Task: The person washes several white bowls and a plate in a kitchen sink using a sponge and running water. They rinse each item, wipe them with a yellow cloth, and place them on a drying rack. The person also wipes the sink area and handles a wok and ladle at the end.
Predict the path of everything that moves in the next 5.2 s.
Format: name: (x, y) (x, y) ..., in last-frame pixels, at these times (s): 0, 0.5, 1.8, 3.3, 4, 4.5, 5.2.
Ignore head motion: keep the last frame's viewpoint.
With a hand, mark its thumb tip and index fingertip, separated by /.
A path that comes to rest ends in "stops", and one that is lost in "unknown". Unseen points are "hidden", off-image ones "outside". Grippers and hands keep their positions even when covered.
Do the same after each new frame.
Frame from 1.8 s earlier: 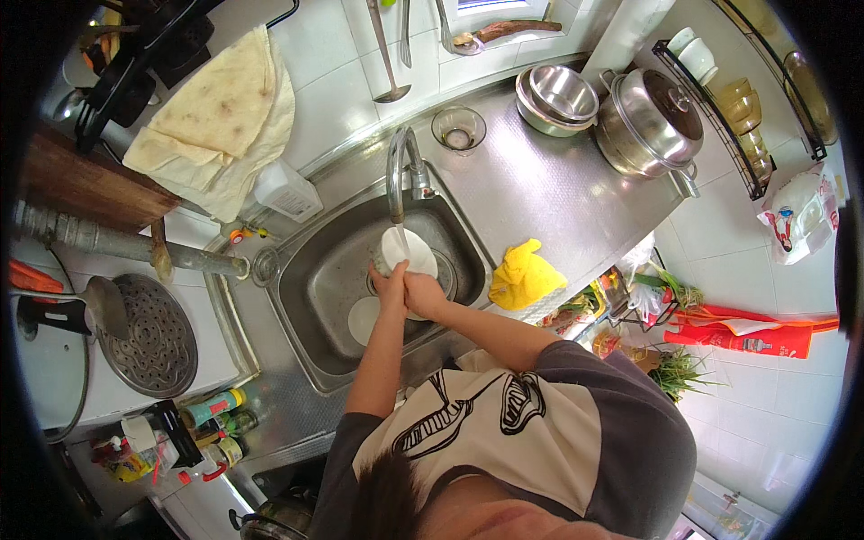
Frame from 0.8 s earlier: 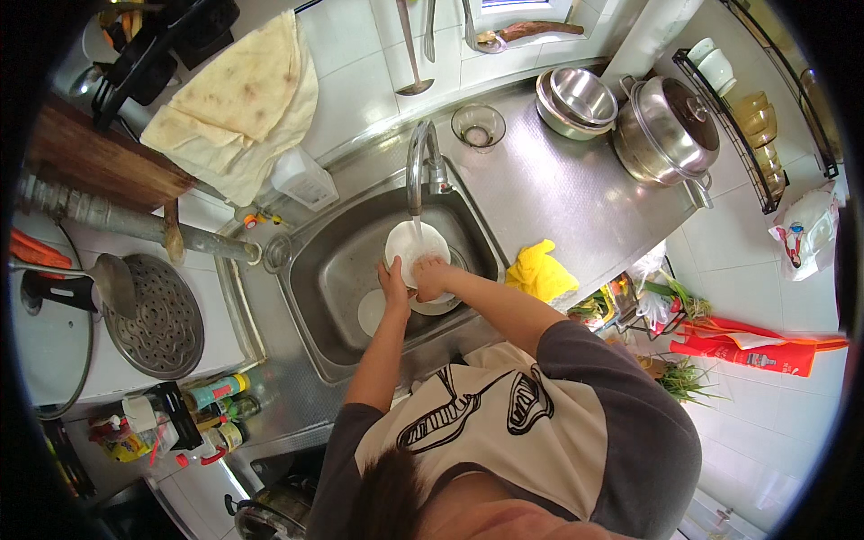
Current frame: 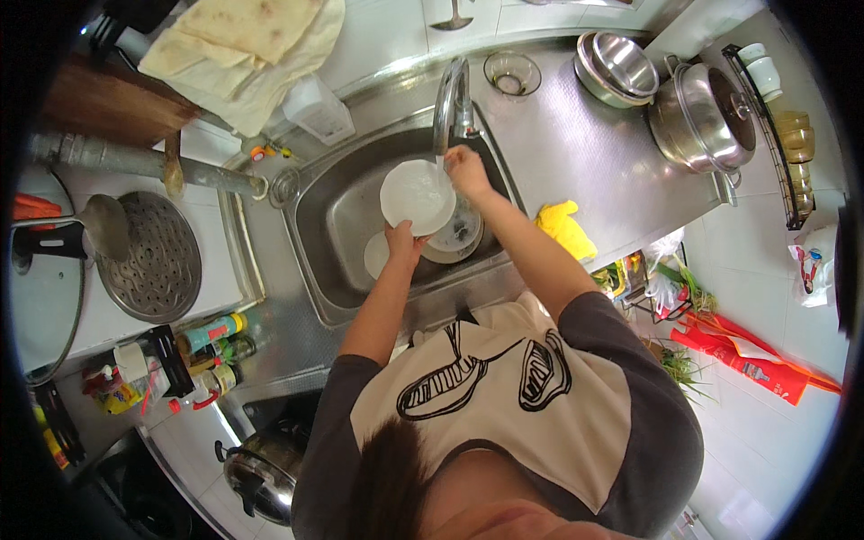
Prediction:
small white bowl: (417, 197) (421, 196) (375, 215) (266, 257) stops
small white bowl: (378, 255) (378, 255) (378, 255) (399, 200) (409, 180) (404, 207) (427, 211)
chrome faucet handle: (468, 131) (470, 136) (486, 125) (487, 125) hidden hidden hidden
left hand: (413, 218)/(409, 208) (423, 223)/(420, 219) (386, 241)/(381, 232) (405, 205)/(398, 206) (418, 180)/(414, 174) (434, 191)/(413, 186) (447, 154)/(458, 152)
right hand: (452, 156)/(448, 156) (472, 127)/(471, 133) (451, 246)/(444, 241) (458, 153)/(453, 144) (448, 221)/(434, 199) (461, 219)/(457, 213) (485, 150)/(468, 158)

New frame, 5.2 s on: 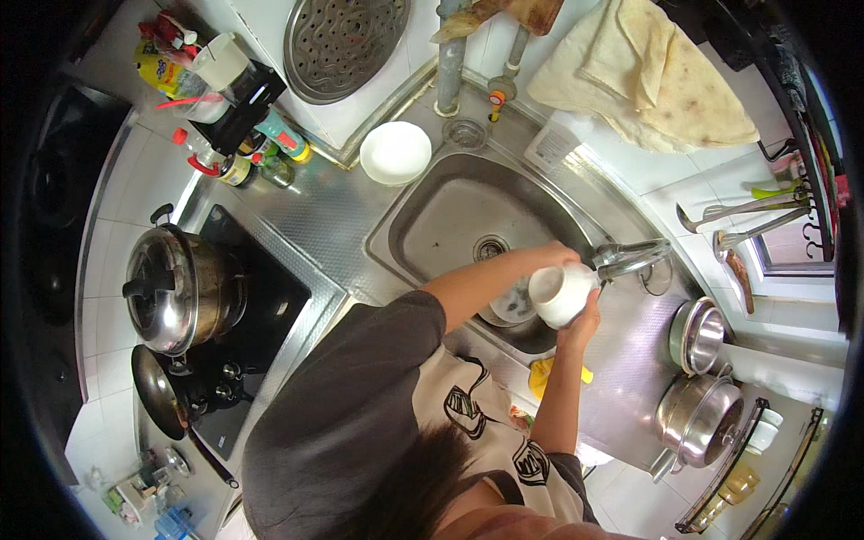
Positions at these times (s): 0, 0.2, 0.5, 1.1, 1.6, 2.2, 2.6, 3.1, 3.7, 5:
small white bowl: (562, 293) (572, 276) (568, 270) (554, 273) (554, 267) (558, 276) (539, 288) (558, 271) (557, 278) (420, 144)
left hand: (577, 262)/(579, 268) (553, 250)/(568, 258) (563, 277)/(539, 261) (540, 271)/(535, 240) (537, 273)/(535, 250) (541, 311)/(553, 290) (568, 264)/(563, 267) (543, 278)/(539, 276) (539, 278)/(535, 255) (404, 168)/(391, 150)
right hand: (600, 292)/(582, 281) (605, 284)/(591, 270) (576, 274)/(563, 277) (531, 298)/(548, 274) (526, 294)/(529, 285) (579, 283)/(558, 282) (575, 290)/(554, 297) (561, 275)/(553, 281) (526, 300)/(531, 290) (500, 323)/(501, 317)

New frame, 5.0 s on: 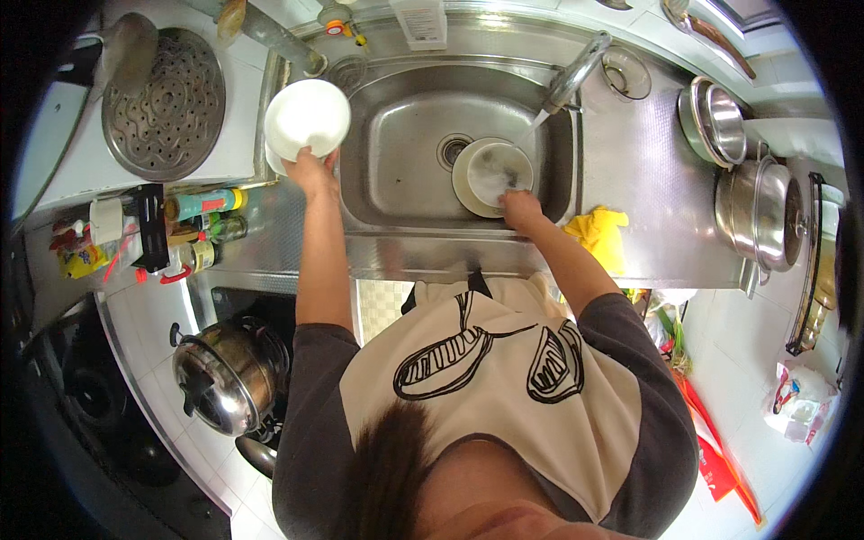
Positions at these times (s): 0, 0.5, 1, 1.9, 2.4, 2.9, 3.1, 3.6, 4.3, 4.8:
small white bowl: (308, 120) (287, 139) stops
large white bowl with red base mark: (499, 173) (496, 167) (501, 160) (526, 156) (521, 140) (498, 142) (498, 141) (517, 148) (531, 152) (532, 144)
left hand: (308, 150)/(291, 144) (279, 163)/(280, 158) (273, 165)/(274, 162) (539, 153)/(544, 128) (474, 133)/(499, 132) (438, 117)/(466, 118) (436, 113)/(461, 117) (459, 134)/(474, 134) (487, 154)/(473, 137) (509, 160)/(475, 126)
right hand: (508, 212)/(506, 205) (497, 204)/(496, 201) (516, 162)/(508, 160) (538, 157)/(529, 153) (548, 160)/(538, 151) (524, 120)/(511, 128) (527, 123)/(511, 129) (541, 127)/(530, 141) (492, 192)/(492, 181) (510, 165)/(503, 160)

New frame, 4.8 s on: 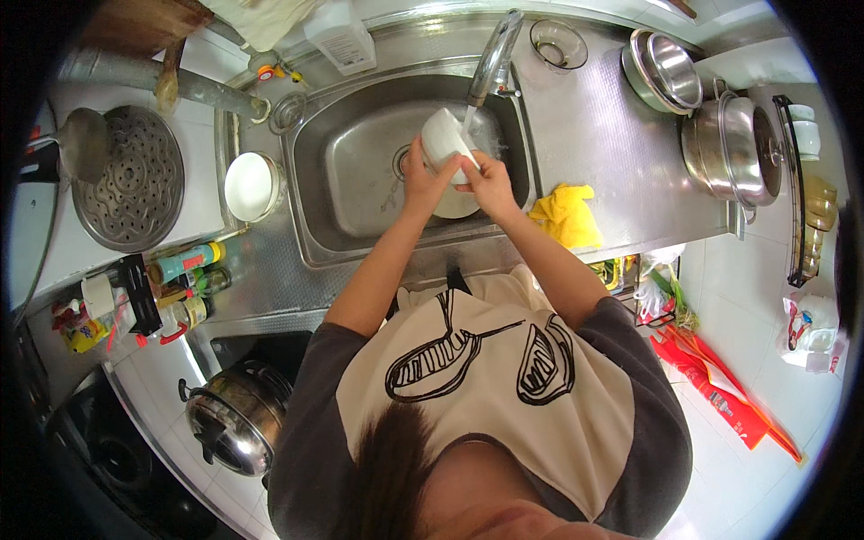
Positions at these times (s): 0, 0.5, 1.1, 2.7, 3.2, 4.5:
large white bowl with red base mark: (448, 146) (450, 175) (454, 160) (457, 145) (452, 153) (360, 157)
white plate with dandelion pattern: (455, 202) (455, 202) (455, 202) (455, 202) (455, 202) (453, 178)
left hand: (458, 161)/(420, 134) (448, 147)/(443, 122) (473, 170)/(460, 109) (449, 148)/(428, 136) (428, 156)/(421, 142) (361, 176)/(324, 152)
right hand: (461, 165)/(454, 162) (494, 175)/(477, 181) (510, 160)/(489, 162) (453, 193)/(453, 184) (465, 195)/(459, 179) (486, 188)/(491, 188)

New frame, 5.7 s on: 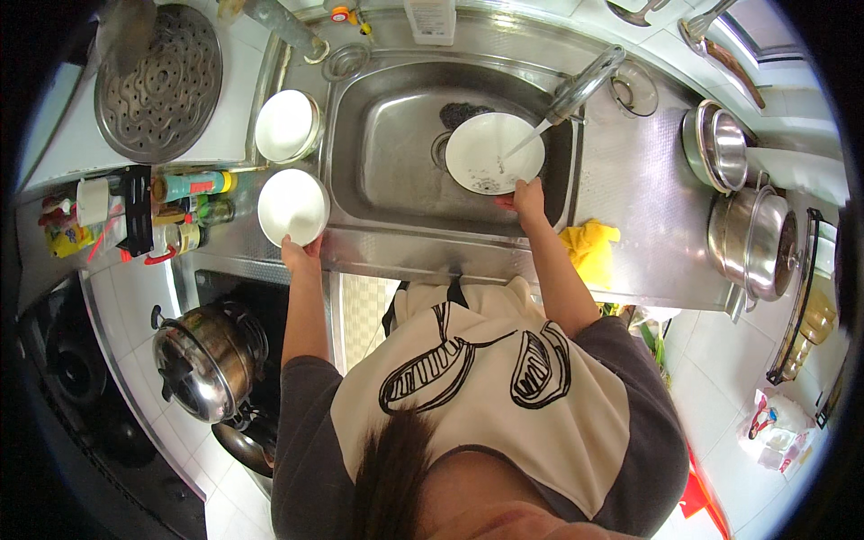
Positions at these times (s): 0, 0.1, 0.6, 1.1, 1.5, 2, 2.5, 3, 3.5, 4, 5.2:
white plate with dandelion pattern: (495, 153) (504, 149) (493, 142) (500, 176) (506, 154) (526, 146) (464, 151) (451, 169) (433, 173) (464, 175) (487, 172)
yellow cloth: (591, 251) (591, 251) (591, 251) (591, 251) (591, 251) (591, 251) (591, 251) (629, 213) (636, 152) (601, 214) (636, 277)
left hand: (284, 234)/(293, 226) (285, 237)/(293, 227) (468, 165)/(465, 160) (453, 160)/(472, 162) (493, 176)/(497, 144) (498, 147)/(507, 131) (432, 158)/(449, 141) (419, 171)/(432, 146) (402, 176)/(414, 151) (429, 173)/(446, 152) (461, 171)/(457, 160)
right hand: (517, 181)/(514, 178) (528, 182)/(529, 175) (517, 187)/(508, 180) (478, 149)/(509, 120) (512, 133)/(509, 136) (574, 115)/(579, 114) (583, 168)/(593, 155) (597, 184)/(625, 185) (597, 132)/(613, 118) (562, 217)/(571, 191) (616, 267)/(640, 258)

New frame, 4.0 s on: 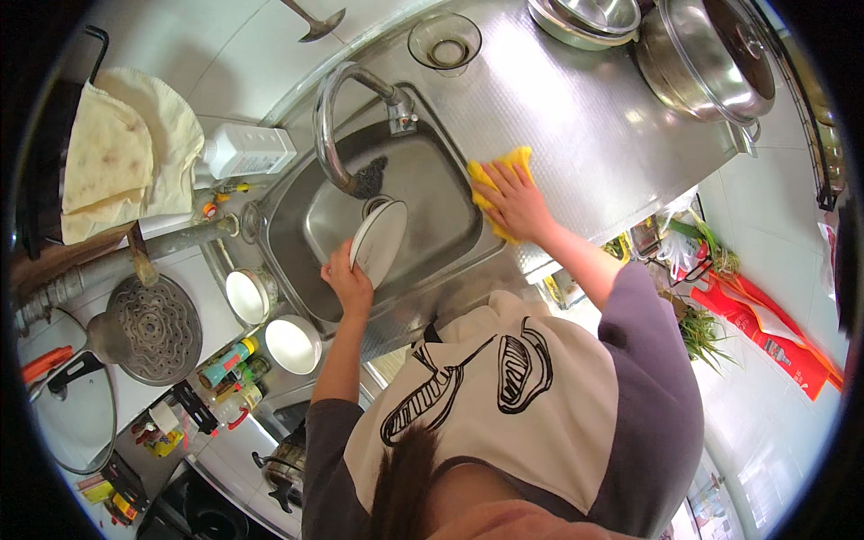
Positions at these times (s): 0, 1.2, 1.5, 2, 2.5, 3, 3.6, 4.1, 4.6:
white plate with dandelion pattern: (379, 243) (412, 214) (418, 231) (408, 248) (421, 234) (420, 237) (390, 238) (389, 239) (486, 169)
yellow cloth: (501, 192) (608, 203) (601, 210) (601, 210) (601, 210) (601, 210) (622, 154) (588, 156) (504, 271)
left hand: (352, 263)/(350, 240) (385, 234)/(381, 223) (386, 245)/(379, 233) (382, 269)/(376, 258) (389, 246)/(385, 234) (385, 248)/(383, 233) (365, 261)/(362, 253) (367, 264)/(356, 255) (451, 187)/(439, 178)
right hand: (490, 209)/(478, 181) (586, 205)/(603, 179) (618, 115)/(627, 94) (604, 67)/(624, 56) (626, 232)/(640, 223) (606, 272)/(617, 256) (592, 150)/(609, 129) (567, 179)/(570, 151) (510, 299)/(495, 283)

